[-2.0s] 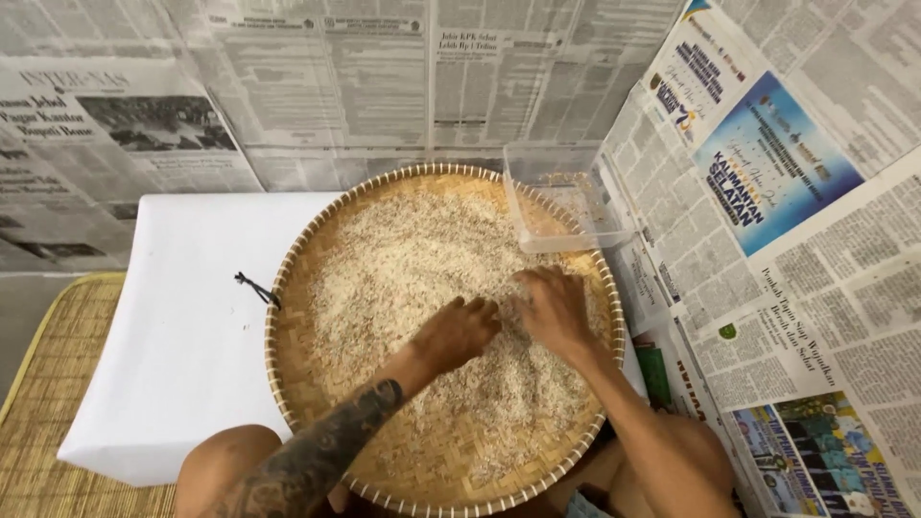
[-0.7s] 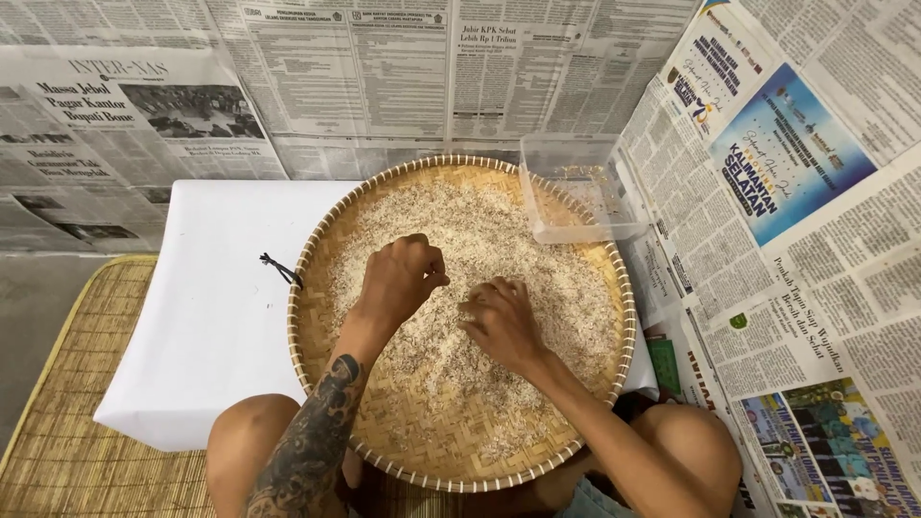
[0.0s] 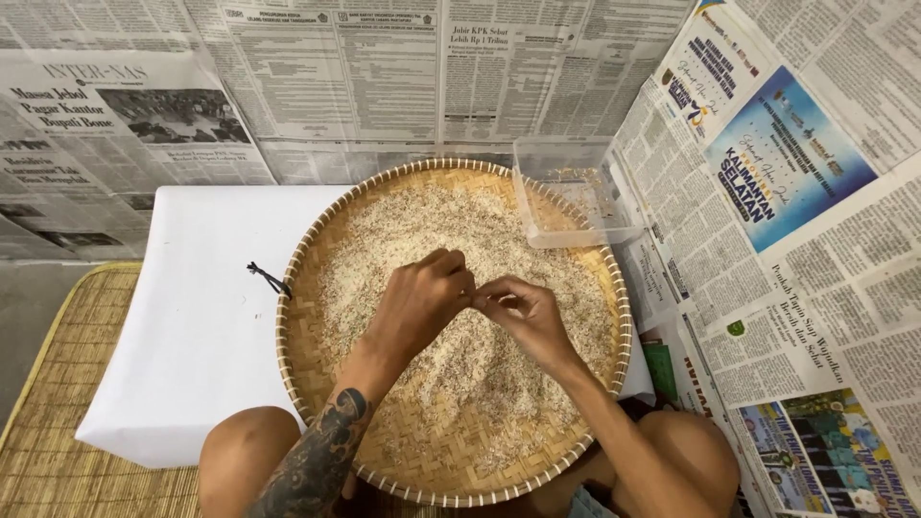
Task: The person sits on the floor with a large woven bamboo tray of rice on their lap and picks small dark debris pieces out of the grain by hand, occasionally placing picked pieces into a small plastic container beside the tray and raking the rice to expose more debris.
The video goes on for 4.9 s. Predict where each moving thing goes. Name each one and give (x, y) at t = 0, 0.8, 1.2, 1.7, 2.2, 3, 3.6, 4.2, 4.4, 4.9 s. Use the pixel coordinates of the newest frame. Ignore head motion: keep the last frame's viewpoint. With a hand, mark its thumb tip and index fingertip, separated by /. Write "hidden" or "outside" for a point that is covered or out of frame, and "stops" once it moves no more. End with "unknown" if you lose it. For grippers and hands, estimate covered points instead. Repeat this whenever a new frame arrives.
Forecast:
left hand: (473, 294)/(463, 292) (470, 326)/(473, 286) (452, 310)/(448, 309) (452, 295)/(445, 300) (468, 262)/(476, 256) (438, 256)/(426, 266) (488, 342)/(493, 320) (428, 284)/(425, 264) (428, 294)/(429, 278) (440, 308)/(443, 311)
right hand: (476, 305)/(473, 298) (548, 269)/(544, 260) (515, 299)/(511, 300) (500, 310)/(494, 304) (510, 296)/(513, 272) (445, 353)/(436, 321) (528, 293)/(521, 271) (451, 345)/(457, 341) (474, 316)/(470, 315) (488, 289)/(480, 291)

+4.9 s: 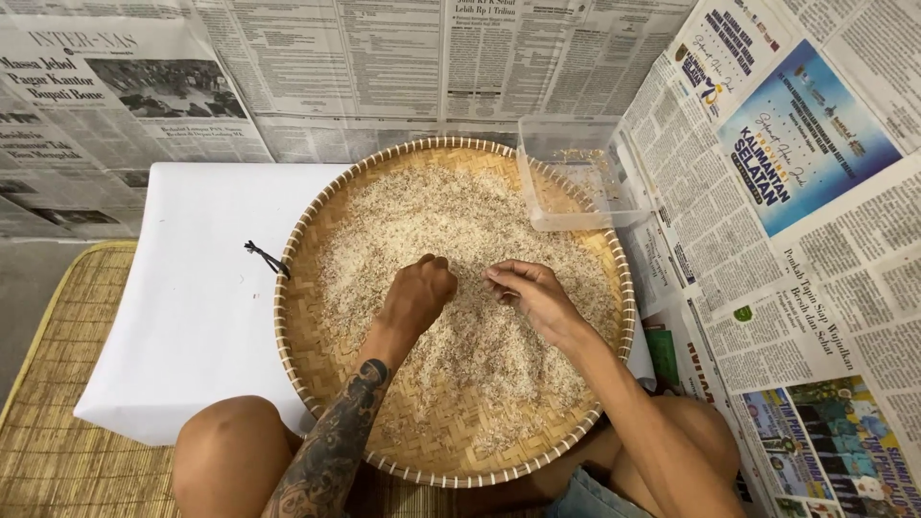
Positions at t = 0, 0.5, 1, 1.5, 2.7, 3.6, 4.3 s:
left hand: (441, 291)/(443, 293) (454, 268)/(454, 267) (465, 270)/(470, 261) (452, 261)/(420, 232) (372, 284)/(375, 268) (372, 278)/(368, 262) (392, 278)/(393, 273)
right hand: (491, 271)/(483, 273) (515, 256)/(480, 263) (512, 255)/(482, 266) (588, 130)/(607, 110) (462, 295)/(462, 272) (378, 349)/(384, 303) (479, 288)/(494, 294)

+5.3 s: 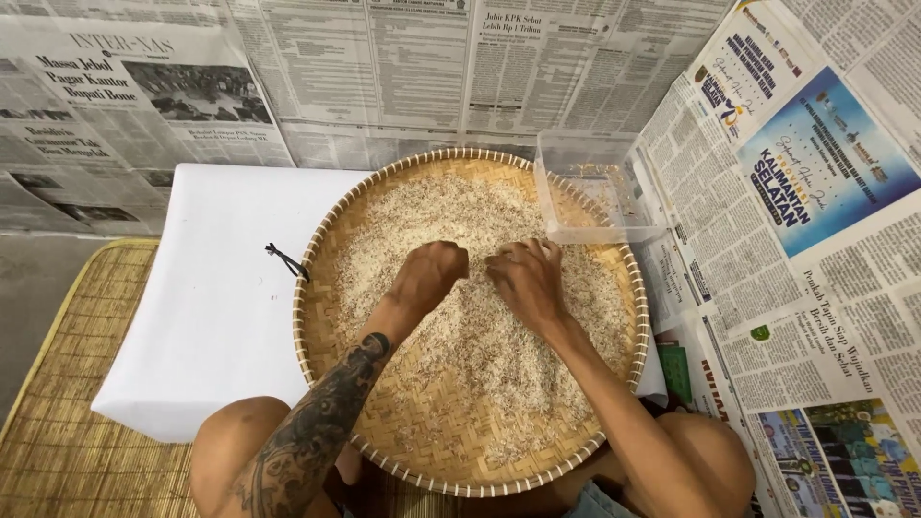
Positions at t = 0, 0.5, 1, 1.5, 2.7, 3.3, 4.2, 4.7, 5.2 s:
left hand: (462, 266)/(461, 273) (481, 249)/(485, 250) (491, 252)/(493, 252) (500, 266)/(507, 262) (446, 306)/(442, 286) (387, 265)/(381, 244) (409, 304)/(409, 303) (410, 284)/(410, 291) (444, 278)/(447, 278)
right hand: (491, 273)/(489, 269) (512, 272)/(505, 272) (521, 268)/(503, 267) (519, 265)/(505, 267) (458, 284)/(479, 251) (411, 310)/(430, 267) (498, 306)/(501, 297) (434, 305)/(436, 302) (480, 276)/(473, 273)

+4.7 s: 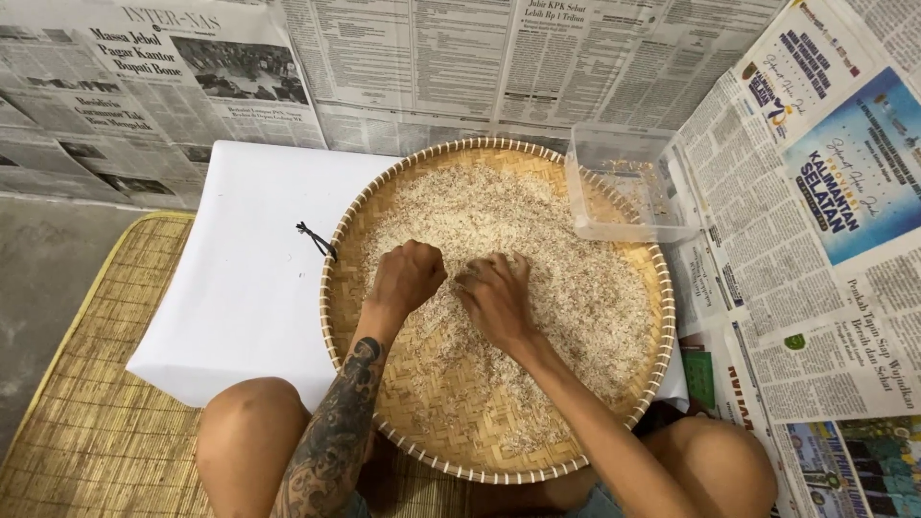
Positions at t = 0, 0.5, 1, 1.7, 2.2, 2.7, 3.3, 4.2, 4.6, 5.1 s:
left hand: (433, 271)/(433, 278) (470, 266)/(473, 266) (505, 275)/(515, 273) (505, 279)/(510, 270) (533, 302)/(535, 297) (518, 295)/(518, 291) (509, 280)/(497, 251) (459, 259)/(450, 227) (457, 251)/(455, 220) (549, 314)/(558, 304)
right hand: (457, 293)/(459, 290) (506, 266)/(499, 263) (560, 255)/(506, 272) (549, 267)/(505, 277) (596, 260)/(531, 257) (620, 263)/(542, 251) (687, 141)/(637, 140) (557, 267)/(579, 246) (488, 335)/(478, 304) (597, 305)/(595, 304)

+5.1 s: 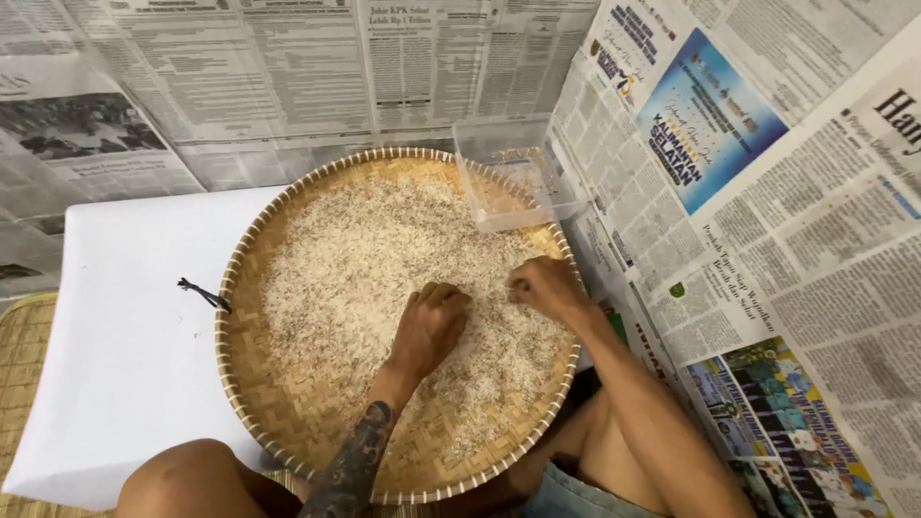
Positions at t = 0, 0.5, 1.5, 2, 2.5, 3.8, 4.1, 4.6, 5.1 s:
left hand: (464, 316)/(470, 304) (490, 297)/(490, 296) (420, 269)/(423, 265) (451, 281)/(455, 278) (445, 289)/(451, 287) (453, 296)/(456, 288) (439, 285)/(438, 265) (422, 303)/(414, 263) (454, 336)/(462, 297)
right hand: (512, 295)/(510, 294) (525, 276)/(519, 278) (503, 255)/(498, 266) (484, 260)/(469, 286) (473, 275)/(462, 293) (465, 278)/(450, 303) (451, 282)/(438, 311) (505, 177)/(499, 196) (484, 279)/(475, 265)

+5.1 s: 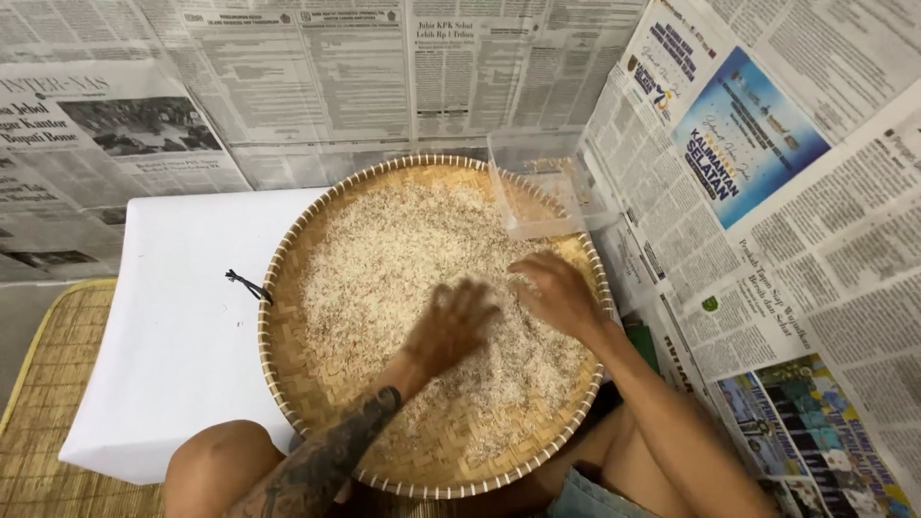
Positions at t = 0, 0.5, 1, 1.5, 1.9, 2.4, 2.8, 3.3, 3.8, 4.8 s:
pile of speckled white rice: (443, 299) (454, 302) (459, 309) (462, 304) (464, 312) (462, 317) (424, 310) (442, 289) stops
left hand: (484, 336)/(493, 299) (433, 314)/(428, 282) (423, 339)/(424, 328) (437, 345)/(439, 342) (471, 367)/(481, 319) (415, 297)/(393, 267) (443, 285)/(421, 256) (406, 283)/(412, 276) (467, 264)/(455, 252) (403, 309)/(403, 296)
right hand: (515, 281)/(507, 268) (461, 355)/(451, 313) (488, 337)/(472, 303) (487, 341)/(475, 300) (488, 317)/(492, 288) (446, 299)/(461, 257) (450, 325)/(445, 309) (416, 269)/(408, 242) (461, 271)/(452, 247) (457, 294)/(451, 282)

